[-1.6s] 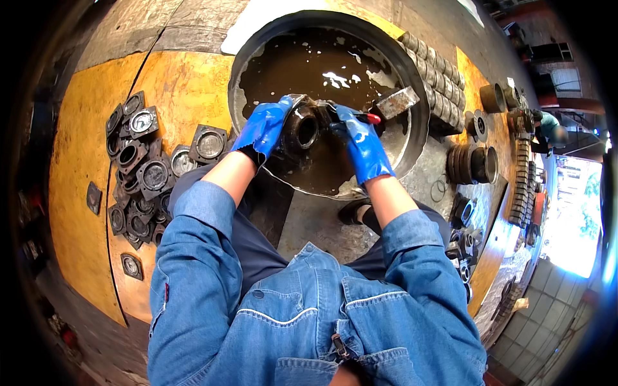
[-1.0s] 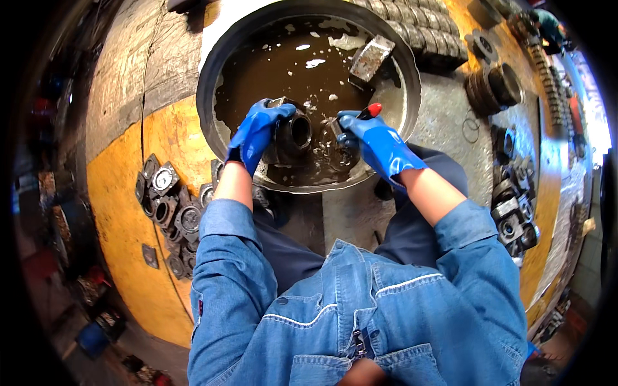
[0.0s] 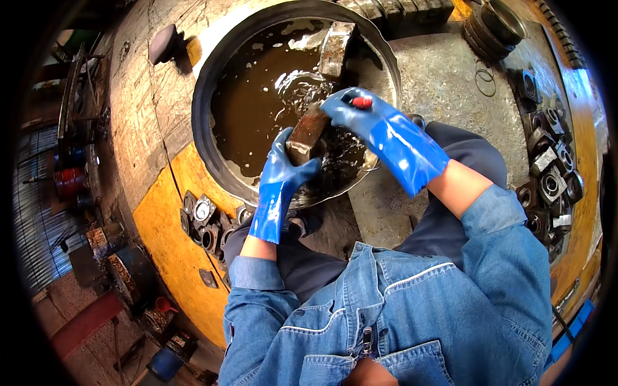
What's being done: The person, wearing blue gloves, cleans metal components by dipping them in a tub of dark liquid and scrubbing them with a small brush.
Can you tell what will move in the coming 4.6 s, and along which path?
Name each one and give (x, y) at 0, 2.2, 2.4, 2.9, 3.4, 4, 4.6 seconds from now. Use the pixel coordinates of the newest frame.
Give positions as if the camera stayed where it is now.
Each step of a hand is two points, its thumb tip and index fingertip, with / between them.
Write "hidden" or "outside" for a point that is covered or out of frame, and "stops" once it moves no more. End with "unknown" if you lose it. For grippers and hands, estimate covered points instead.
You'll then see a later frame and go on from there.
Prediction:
dark metal bearing housing block: (307, 135) (291, 144) (285, 150) (285, 152) (293, 145) (296, 141) (288, 146)
small brush with red-tipped handle: (343, 108) (336, 114) (315, 107) (308, 117) (312, 109) (314, 110) (327, 107)
left hand: (320, 161)/(288, 131) (297, 169)/(270, 156) (293, 174)/(264, 164) (292, 179)/(266, 179) (301, 168)/(275, 160) (293, 176)/(270, 174) (295, 174)/(268, 166)
right hand: (326, 108)/(325, 109) (327, 120)/(332, 123) (312, 113)/(315, 119) (300, 125)/(309, 131) (310, 109)/(314, 112) (298, 123)/(303, 121) (319, 112)/(320, 109)

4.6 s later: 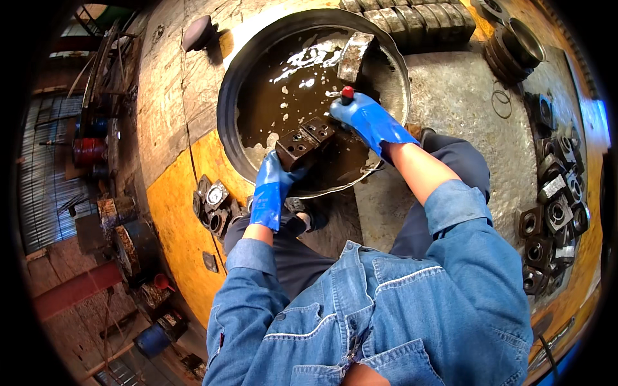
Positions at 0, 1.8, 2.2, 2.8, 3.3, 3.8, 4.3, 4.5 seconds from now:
small brush with red-tipped handle: (343, 109) (316, 125) (313, 121) (306, 122) (346, 117) (307, 125) (347, 111) (315, 99)
right hand: (334, 113)/(337, 111) (314, 124)/(320, 127) (309, 123)/(316, 126) (300, 123)/(305, 122) (337, 113)/(343, 112) (300, 129)/(305, 134) (336, 106)/(343, 113) (310, 94)/(314, 107)

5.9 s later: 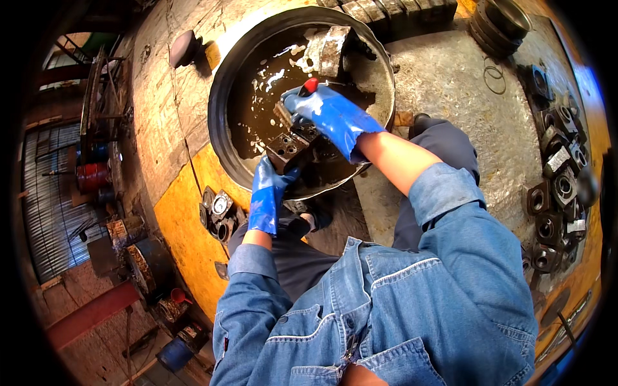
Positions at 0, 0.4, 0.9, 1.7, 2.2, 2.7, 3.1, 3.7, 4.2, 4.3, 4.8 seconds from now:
dark metal bearing housing block: (293, 146) (292, 147) (296, 140) (296, 142) (296, 142) (289, 154) (289, 154) (297, 142) (294, 147) (293, 146) (307, 131)
small brush with red-tipped handle: (295, 102) (304, 121) (340, 113) (326, 107) (340, 109) (290, 130) (292, 133) (329, 104) (311, 114) (320, 111) (340, 97)
left hand: (299, 170)/(280, 159) (300, 168)/(279, 158) (299, 166)/(280, 156) (302, 167)/(279, 159) (302, 167)/(280, 158) (299, 168)/(279, 157) (299, 167)/(281, 156) (302, 165)/(283, 152) (299, 168)/(279, 155) (299, 168)/(280, 154) (309, 153)/(290, 144)
right hand: (292, 101)/(299, 107) (296, 122)/(308, 124) (336, 115)/(343, 116) (318, 114)/(313, 113) (335, 110)/(337, 109) (286, 135)/(275, 132) (292, 140)/(282, 138) (323, 108)/(324, 107) (313, 116)/(304, 112) (318, 116)/(314, 114) (326, 75)/(328, 66)

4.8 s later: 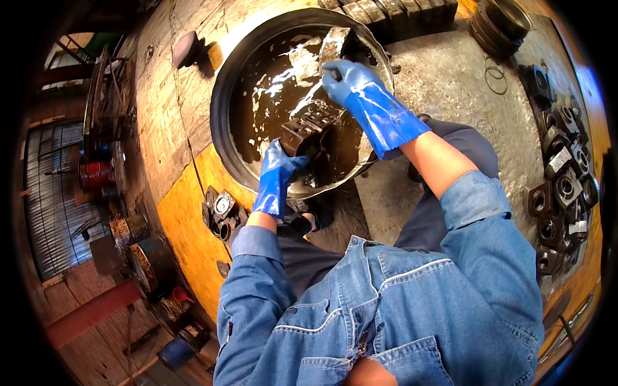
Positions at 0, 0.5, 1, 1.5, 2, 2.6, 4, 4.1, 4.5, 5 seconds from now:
dark metal bearing housing block: (307, 133) (298, 136) (303, 143) (313, 149) (313, 147) (325, 162) stops
small brush with red-tipped handle: (339, 99) (359, 84) (359, 84) (359, 84) hidden hidden hidden hidden hidden hidden
left hand: (309, 155)/(291, 146) (312, 144)/(315, 149) (308, 151)/(314, 156) (289, 127)/(303, 124) (282, 123)/(296, 112) (301, 134)/(308, 117) (298, 126)/(310, 120) (297, 126)/(309, 119) (291, 131)/(305, 124) (288, 133)/(302, 126)
right hand: (325, 78)/(327, 68) (323, 145)/(327, 143) (320, 178)/(330, 164) (297, 144)/(303, 145) (286, 149)/(301, 140) (288, 170)/(306, 161) (292, 166)/(311, 145) (292, 167)/(311, 144) (294, 163)/(315, 141) (297, 158)/(317, 139)

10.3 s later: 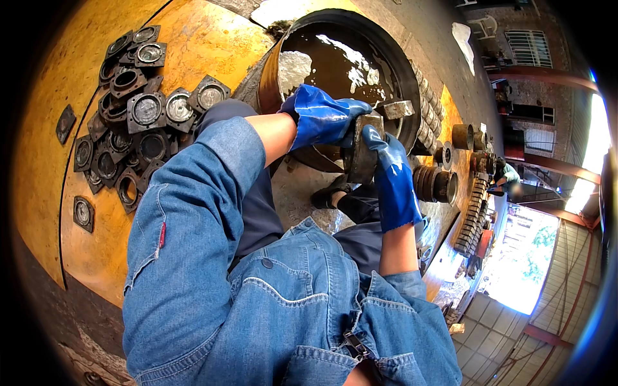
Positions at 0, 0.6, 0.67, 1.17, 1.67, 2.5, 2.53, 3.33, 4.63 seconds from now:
dark metal bearing housing block: (364, 149) (364, 148) (363, 148) (364, 148) (365, 148) (358, 122) (361, 119) (364, 108) hidden
left hand: (365, 110)/(372, 116) (365, 113)/(374, 119) (363, 112)/(373, 118) (367, 112)/(376, 120) (371, 117)/(381, 124) (358, 111)/(367, 118) (359, 110)/(367, 120) (342, 63)/(334, 77) (352, 119)/(335, 116)
right hand: (370, 131)/(364, 134) (370, 130)/(365, 132) (370, 130)/(364, 132) (371, 130)/(363, 129) (369, 131)/(364, 134) (352, 132)/(359, 126) (352, 134)/(360, 127) (406, 152)/(389, 143) (390, 140)/(384, 142)

